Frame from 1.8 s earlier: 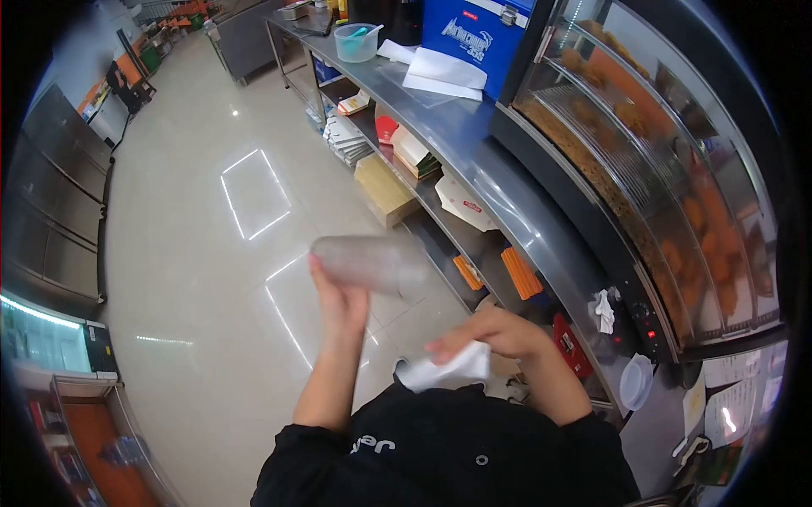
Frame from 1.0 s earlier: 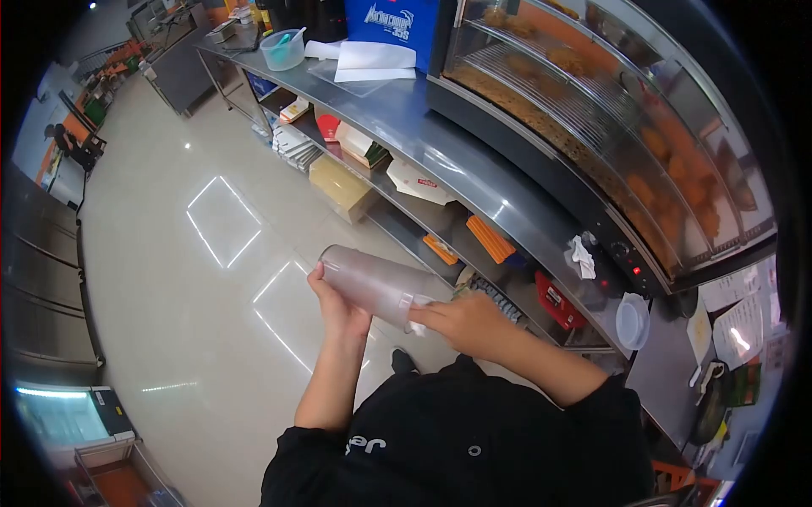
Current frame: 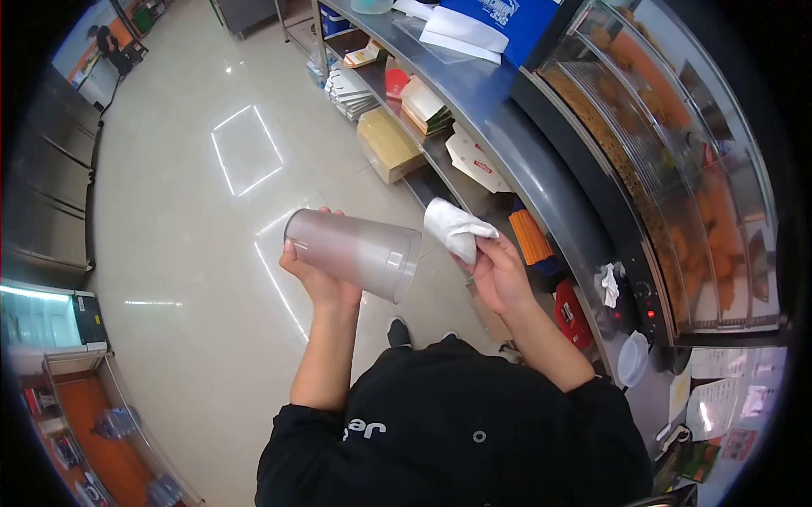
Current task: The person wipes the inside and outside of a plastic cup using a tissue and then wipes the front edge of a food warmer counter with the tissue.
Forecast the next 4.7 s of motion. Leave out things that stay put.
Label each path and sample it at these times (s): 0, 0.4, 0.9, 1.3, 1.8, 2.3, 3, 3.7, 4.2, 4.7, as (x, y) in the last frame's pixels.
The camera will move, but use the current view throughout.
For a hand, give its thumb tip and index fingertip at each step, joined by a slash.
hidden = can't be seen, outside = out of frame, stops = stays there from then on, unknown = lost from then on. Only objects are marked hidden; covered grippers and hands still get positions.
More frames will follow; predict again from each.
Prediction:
translucent plastic cup: (354, 252) (390, 259) (421, 261) (353, 287) (342, 272) (419, 221) (437, 235) (408, 258) (451, 244) (448, 249)
white tissue: (457, 228) (436, 249) (469, 271) (606, 278) stops
left hand: (286, 238)/(317, 210) (321, 250)/(343, 221) (381, 238)/(367, 218) (318, 270)/(321, 264) (324, 284)/(333, 279) (397, 243)/(421, 243) (417, 263)/(443, 260) (413, 287)/(418, 277) (453, 285)/(446, 268) (448, 281)/(447, 270)
right hand: (474, 241)/(458, 223) (445, 254)/(439, 233) (499, 262)/(495, 248) (601, 282)/(608, 274) (666, 273)/(668, 256) unknown

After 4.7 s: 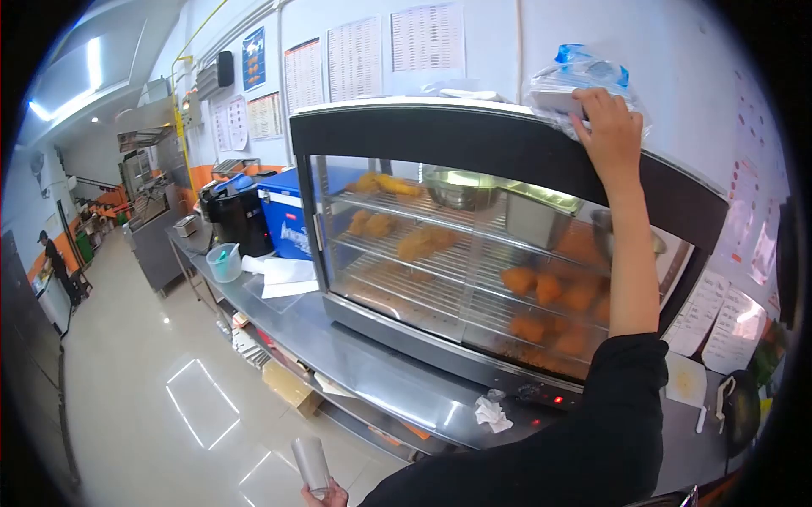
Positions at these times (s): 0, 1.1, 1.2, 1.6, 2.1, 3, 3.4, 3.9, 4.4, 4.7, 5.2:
translucent plastic cup: (312, 465) (293, 468) (290, 473) (291, 485) (272, 483) (259, 472) (248, 470) (208, 433) (170, 429) (142, 425) (121, 439)
white tissue: hidden hidden hidden hidden hidden (269, 440) (263, 459) (233, 432) (156, 403) (154, 423) (132, 454)
left hand: (320, 488)/(323, 481) (287, 487)/(311, 483) (284, 491)/(307, 485) (285, 502)/(308, 496) (270, 500)/(288, 490) (249, 487)/(225, 456) (242, 489)/(223, 458) (201, 454)/(195, 432) (162, 447)/(170, 441) (134, 439)/(138, 428) (115, 457)/(119, 443)
right hand: (579, 113)/(579, 94) (586, 120)/(589, 111) (583, 120)/(591, 115) (574, 128)/(580, 116) (624, 146)/(641, 126) (272, 440)/(264, 411) (269, 459)/(262, 454) (231, 426)/(232, 427) (161, 400)/(155, 398) (157, 414)/(158, 417) (134, 451)/(132, 453)

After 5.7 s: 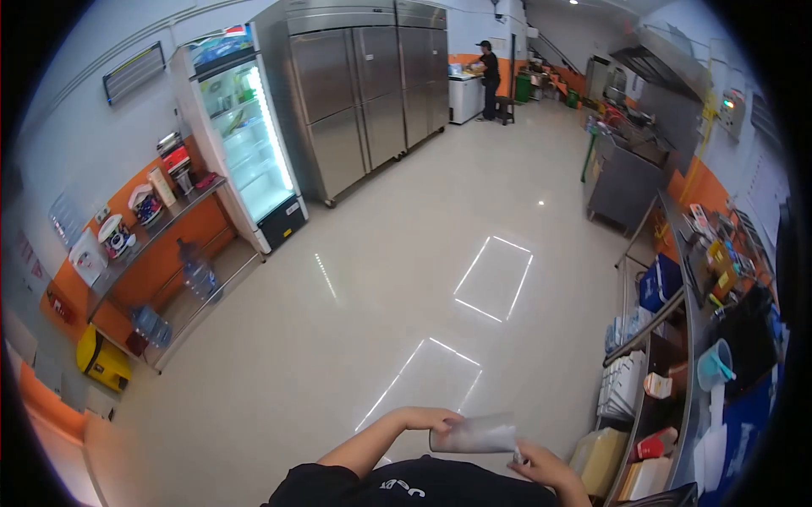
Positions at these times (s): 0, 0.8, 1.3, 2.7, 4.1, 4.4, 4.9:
translucent plastic cup: (473, 433) (576, 440) (577, 408) (576, 472) (560, 406) (530, 400) (462, 389)
white tissue: (505, 442) (583, 447) (552, 461) hidden (644, 412) (549, 429) (527, 420)
left hand: (444, 435)/(466, 429) (561, 468)/(585, 410) (576, 409)/(570, 382) (558, 484)/(579, 464) (544, 388)/(585, 400) (519, 382)/(563, 387) (474, 379)/(491, 378)
right hand: (511, 462)/(509, 448) (583, 457)/(584, 454) (572, 464)/(564, 452) (554, 485)/(549, 482) (646, 430)/(647, 414) (557, 443)/(555, 425) (522, 438)/(521, 421)

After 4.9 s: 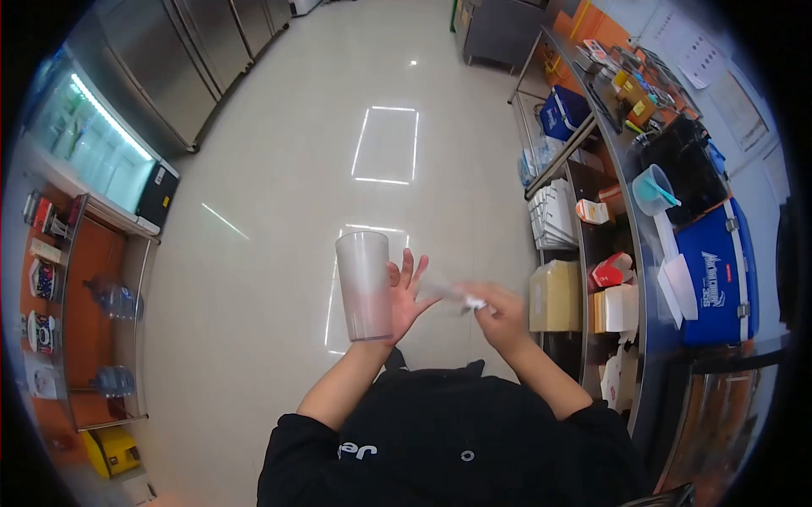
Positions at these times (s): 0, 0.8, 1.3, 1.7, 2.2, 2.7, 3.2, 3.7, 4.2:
translucent plastic cup: (365, 285) (502, 491) outside outside outside (609, 500) (622, 505) outside outside
white tissue: (457, 295) (546, 481) outside outside outside outside outside outside outside
left hand: (375, 267)/(392, 260) (519, 471)/(519, 482) outside outside outside (622, 490)/(615, 495) (631, 499)/(625, 499) (632, 503)/(628, 502) (609, 505)/(619, 502)
right hand: (461, 317)/(449, 300) (551, 495)/(554, 485) outside outside outside outside outside outside outside

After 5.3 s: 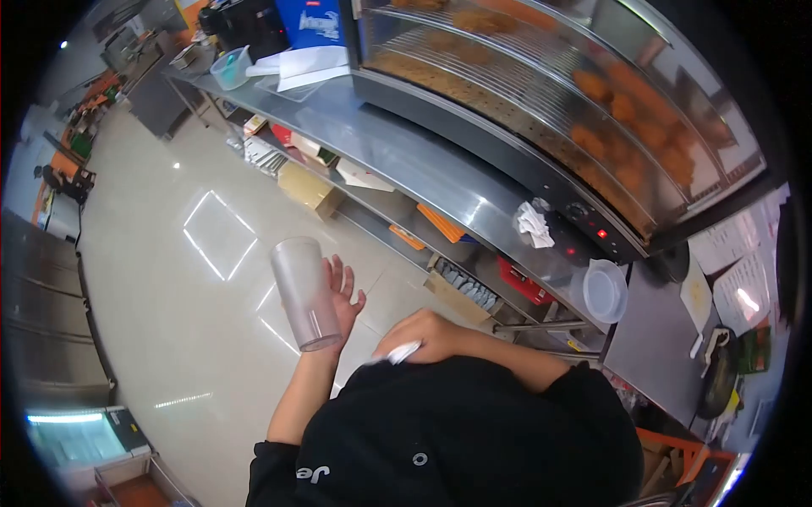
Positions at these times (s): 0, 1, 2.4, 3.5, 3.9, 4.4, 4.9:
translucent plastic cup: (306, 294) (315, 324) (250, 310) (285, 348) (305, 346) (268, 325) (309, 279)
white tissue: (534, 226) (534, 226) (534, 226) (534, 226) (534, 226) (534, 226) (473, 200)
white tissue: (397, 354) hidden (326, 335) (291, 255) (425, 221) (545, 196) (477, 200)
crumpled white tissue: (532, 222) (532, 222) (532, 222) (532, 222) (532, 222) (532, 222) (469, 199)
left hand: (303, 279)/(327, 257) (300, 347)/(281, 300) (277, 324)/(214, 281) (314, 361)/(239, 303) (329, 358)/(262, 301) (297, 338)/(249, 299) (334, 298)/(285, 253)
right hand: (405, 349)/(384, 343) (338, 351)/(323, 310) (346, 316)/(335, 316) (316, 262)/(303, 254) (341, 283)/(329, 278) (557, 207)/(553, 192) (472, 212)/(471, 194)

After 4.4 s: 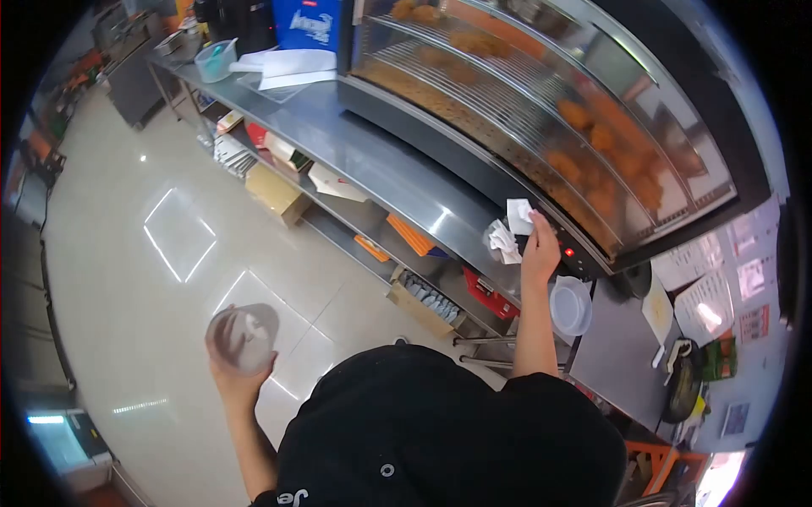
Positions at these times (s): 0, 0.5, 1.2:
translucent plastic cup: (244, 337) (287, 291) (326, 271)
white tissue: (504, 242) (444, 215) (517, 236)
white tissue: (519, 215) (448, 215) (517, 235)
crumpled white tissue: (501, 240) (443, 214) (516, 232)
left hand: (273, 351)/(224, 309) (313, 310)/(262, 262) (352, 291)/(312, 246)
right hand: (530, 227)/(527, 212) (443, 227)/(443, 209) (517, 249)/(518, 236)

